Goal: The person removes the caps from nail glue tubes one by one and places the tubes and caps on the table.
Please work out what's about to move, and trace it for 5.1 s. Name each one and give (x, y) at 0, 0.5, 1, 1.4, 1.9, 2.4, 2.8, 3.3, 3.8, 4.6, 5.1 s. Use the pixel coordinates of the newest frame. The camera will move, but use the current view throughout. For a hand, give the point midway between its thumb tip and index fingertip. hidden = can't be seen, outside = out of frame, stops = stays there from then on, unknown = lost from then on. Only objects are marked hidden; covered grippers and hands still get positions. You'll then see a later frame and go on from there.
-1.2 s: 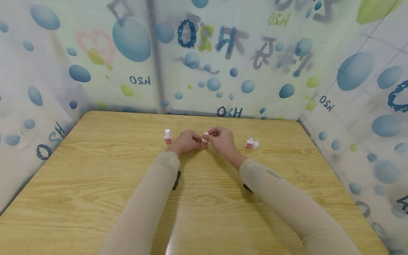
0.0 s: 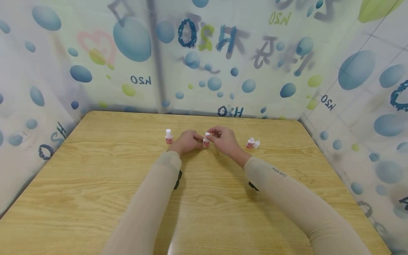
white glue cap with brush: (207, 135) (207, 134) (207, 135) (207, 135) (208, 135) (208, 135) (208, 135) (210, 131) (215, 128) (218, 128) (219, 134)
right hand: (203, 135) (203, 134) (203, 134) (203, 133) (203, 134) (204, 135) (203, 136) (205, 131) (210, 127) (218, 129) (214, 135)

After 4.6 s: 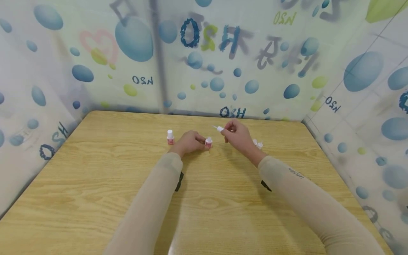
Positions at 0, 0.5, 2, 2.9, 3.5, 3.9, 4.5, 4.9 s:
white glue cap with brush: (220, 129) (221, 136) (216, 140) stops
left hand: (204, 145) (205, 143) (205, 142) (205, 143) (202, 147) (186, 158) (161, 146) (164, 143)
right hand: (220, 131) (217, 136) (212, 143) (213, 146) (219, 143) (214, 131) (181, 132) (169, 131)

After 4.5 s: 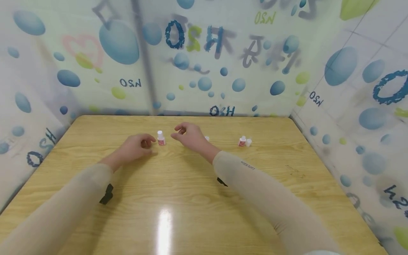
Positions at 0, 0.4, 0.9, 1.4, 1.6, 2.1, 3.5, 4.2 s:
left hand: (151, 147) (155, 144) (156, 141) (157, 143) stops
right hand: (170, 132) (159, 132) (156, 132) (155, 134) (155, 135) (155, 136) (157, 136) (158, 137)

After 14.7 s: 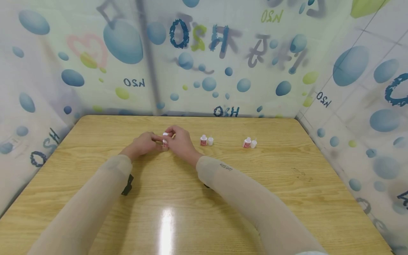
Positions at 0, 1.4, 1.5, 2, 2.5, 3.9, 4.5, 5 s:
white glue cap with brush: (165, 135) (164, 135) (165, 135) (165, 135) (166, 135) (165, 136) (170, 129) (175, 127)
right hand: (161, 135) (162, 135) (161, 135) (161, 136) (160, 136) (161, 136) (165, 127) (172, 129)

